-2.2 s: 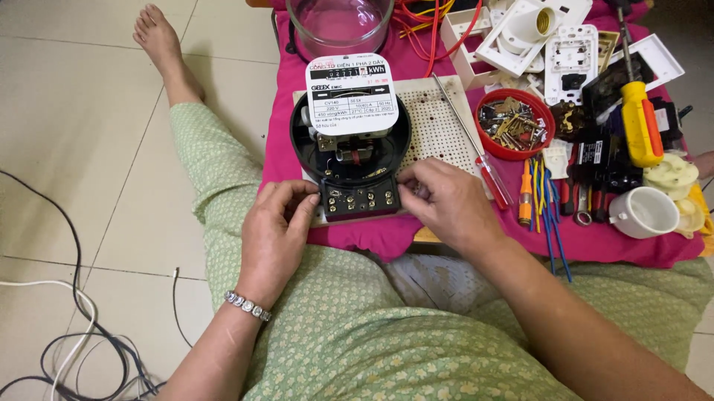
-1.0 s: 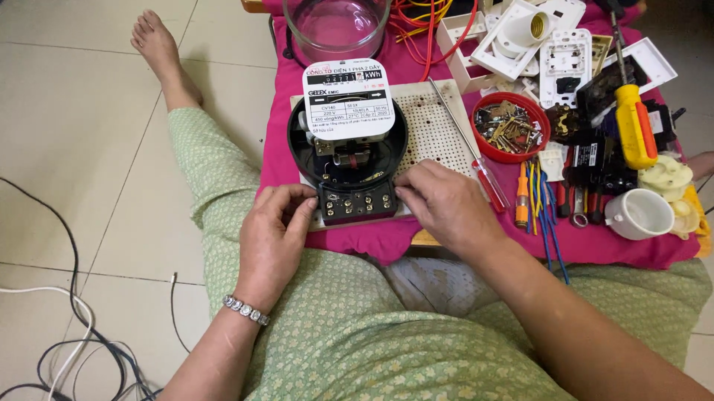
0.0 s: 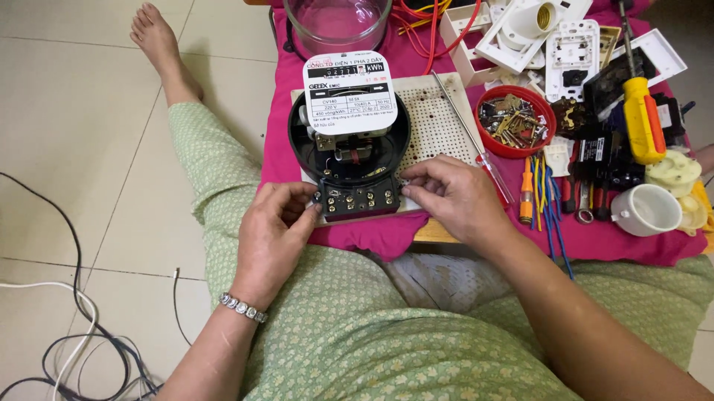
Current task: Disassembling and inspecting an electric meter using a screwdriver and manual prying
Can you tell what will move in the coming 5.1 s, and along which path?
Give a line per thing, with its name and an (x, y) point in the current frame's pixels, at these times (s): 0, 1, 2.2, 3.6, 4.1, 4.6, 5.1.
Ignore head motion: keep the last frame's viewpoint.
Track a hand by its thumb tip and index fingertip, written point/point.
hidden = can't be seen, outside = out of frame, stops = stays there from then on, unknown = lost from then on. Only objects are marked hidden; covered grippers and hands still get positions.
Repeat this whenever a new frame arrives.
long screwdriver with translucent red handle: (476, 148) (499, 163) (515, 61) (335, 108) (333, 110) (308, 114) (339, 114)
right hand: (410, 194)/(407, 180) (499, 145)/(490, 124) (458, 120)/(464, 120) (320, 167)/(320, 164) (311, 169)/(323, 165) (312, 178)/(316, 174) (318, 175)/(329, 174)

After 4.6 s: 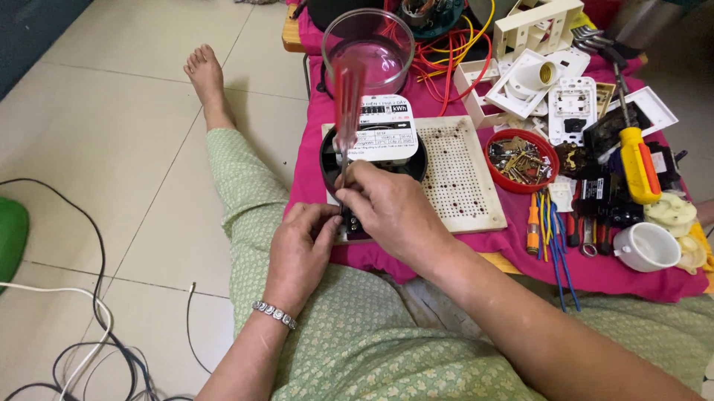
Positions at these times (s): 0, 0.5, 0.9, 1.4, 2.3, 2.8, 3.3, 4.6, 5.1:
long screwdriver with translucent red handle: (345, 139) (371, 141) (367, 143) (368, 148) (359, 145) (363, 147) (362, 147) (511, 132) (479, 126)
left hand: (340, 223)/(340, 214) (339, 223)/(340, 216) (339, 225)/(340, 216) (338, 226)/(340, 217) (339, 223)/(340, 216) (338, 223)/(339, 217) (339, 224)/(339, 216) (376, 225)/(381, 211) (404, 222)/(404, 208)
right hand: (341, 195)/(344, 192) (346, 193)/(356, 193) (348, 199)/(349, 196) (345, 200)/(346, 198) (342, 199)/(351, 198) (345, 198)/(340, 194) (339, 195)/(345, 193) (444, 179)/(441, 179) (432, 181)/(431, 178)

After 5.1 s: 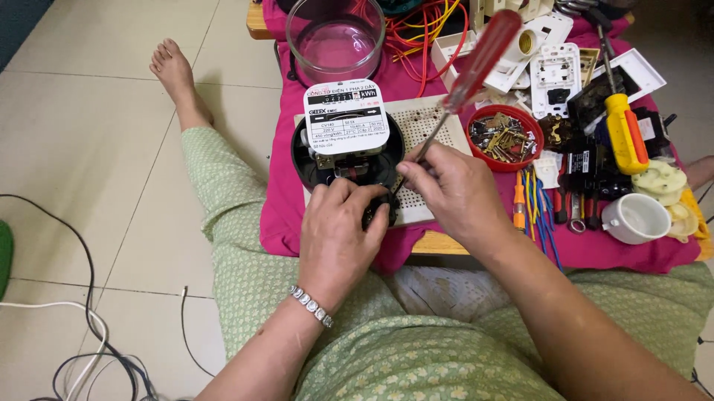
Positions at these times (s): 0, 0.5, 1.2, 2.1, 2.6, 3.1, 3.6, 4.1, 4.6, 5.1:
long screwdriver with translucent red handle: (452, 106) (437, 104) (409, 113) (407, 105) (402, 110) (410, 106) (407, 109) (533, 121) (511, 213) (503, 185)
left hand: (384, 211)/(382, 196) (386, 213)/(383, 198) (392, 192)/(384, 187) (395, 193)/(390, 190) (393, 193)/(387, 191) (395, 195)/(390, 189) (399, 192)/(392, 186) (417, 186)/(408, 178) (410, 186)/(418, 149) (296, 177)/(290, 172)
right hand: (407, 167)/(408, 164) (403, 168)/(402, 168) (391, 175)/(402, 180) (399, 173)/(394, 172) (393, 177)/(402, 175) (393, 171)/(401, 172) (395, 144)/(407, 119) (611, 92)/(490, 142) (537, 238)/(494, 200) (476, 198)/(485, 190)

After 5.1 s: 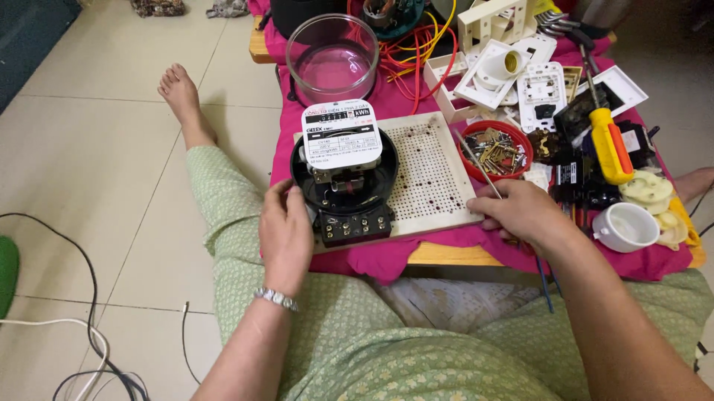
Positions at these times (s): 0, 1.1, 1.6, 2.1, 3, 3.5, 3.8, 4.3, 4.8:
electric meter on perforated board: (357, 173) (346, 159) (355, 156) (389, 145) (372, 121) (380, 138) (378, 141) (383, 135) (370, 137)
long screwdriver with translucent red handle: (496, 195) (442, 256) (435, 232) (483, 200) (447, 208) (465, 207) (470, 205) (475, 195) (471, 187)
left hand: (296, 189)/(290, 185) (289, 183)/(295, 183) (302, 199)/(306, 192) (346, 192)/(351, 192) (363, 193)/(348, 172) (276, 137)/(344, 174) (301, 126)/(358, 155) (320, 151)/(345, 163) (277, 132)/(345, 145)
right hand: (471, 207)/(479, 200) (450, 189)/(430, 210) (419, 185)/(429, 190) (473, 153)/(468, 161) (431, 156)/(435, 173) (449, 168)/(448, 160) (454, 169)/(447, 154) (453, 166)/(449, 145) (434, 167)/(435, 140)

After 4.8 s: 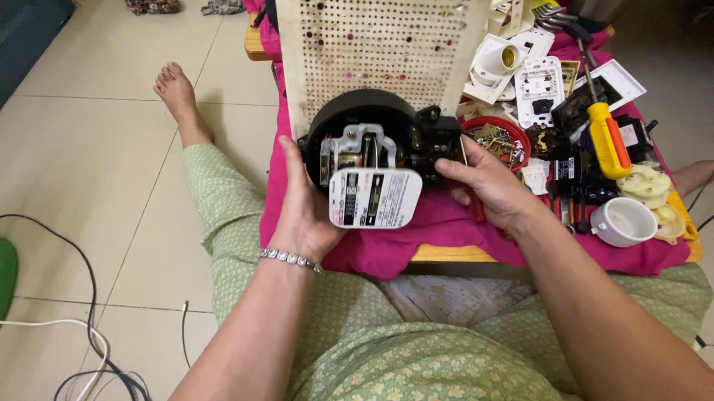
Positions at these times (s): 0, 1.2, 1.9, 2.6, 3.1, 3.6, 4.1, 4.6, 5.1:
electric meter on perforated board: (370, 134) (367, 130) (369, 130) (372, 128) (368, 133) (365, 130) (367, 129) (358, 108) (364, 129)
long screwdriver with translucent red handle: (472, 184) (477, 148) (489, 190) (490, 203) (478, 117) (463, 113) stops
left hand: (276, 128)/(345, 142) (304, 120)/(349, 134) (307, 123)/(348, 136) (308, 119)/(347, 136) (304, 123)/(346, 138) (302, 116)/(341, 137) (354, 126)/(302, 96) (426, 138)/(421, 110) (353, 127)/(247, 70)
right hand: (435, 163)/(436, 136) (448, 164)/(452, 130) (500, 217)/(496, 188) (496, 202)/(484, 186) (438, 125)/(455, 87) (427, 121)/(438, 83) (436, 125)/(436, 84) stops

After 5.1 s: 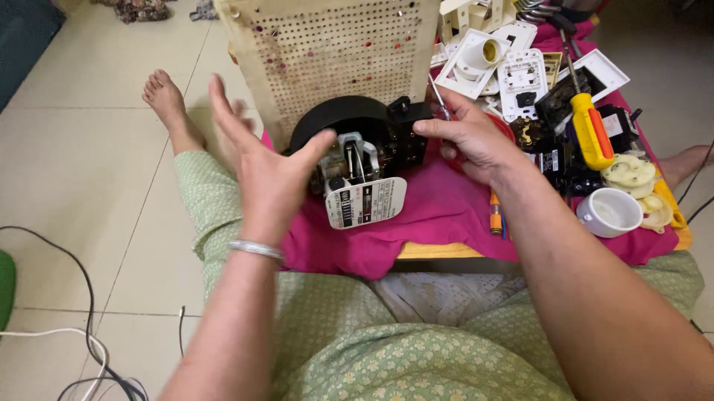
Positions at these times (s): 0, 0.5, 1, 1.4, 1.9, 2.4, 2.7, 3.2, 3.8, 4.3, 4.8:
electric meter on perforated board: (348, 136) (347, 136) (348, 136) (349, 137) (347, 139) (346, 139) (348, 137) (344, 157) (365, 192) (339, 176) (335, 170)
long screwdriver with translucent red handle: (447, 115) (446, 115) (447, 116) (482, 176) (492, 189) (451, 116) (440, 112) (439, 145) (444, 165) (415, 137) (404, 130)
left hand: (334, 135)/(223, 84) (344, 143)/(268, 87) (338, 146)/(283, 97) (320, 145)/(280, 89) (318, 149)/(283, 89) (317, 150)/(278, 85) (316, 146)/(278, 85) (312, 121)/(301, 122) (333, 159)/(312, 162) (307, 148)/(282, 156) (294, 145)/(273, 160)
right hand: (421, 128)/(415, 90) (407, 127)/(415, 91) (410, 125)/(420, 91) (481, 204)/(484, 160) (486, 209)/(490, 175) (424, 126)/(424, 86) (417, 122)/(412, 89) (411, 135)/(424, 143) (420, 170)/(431, 175) (390, 140)/(405, 142) (377, 133)/(392, 138)

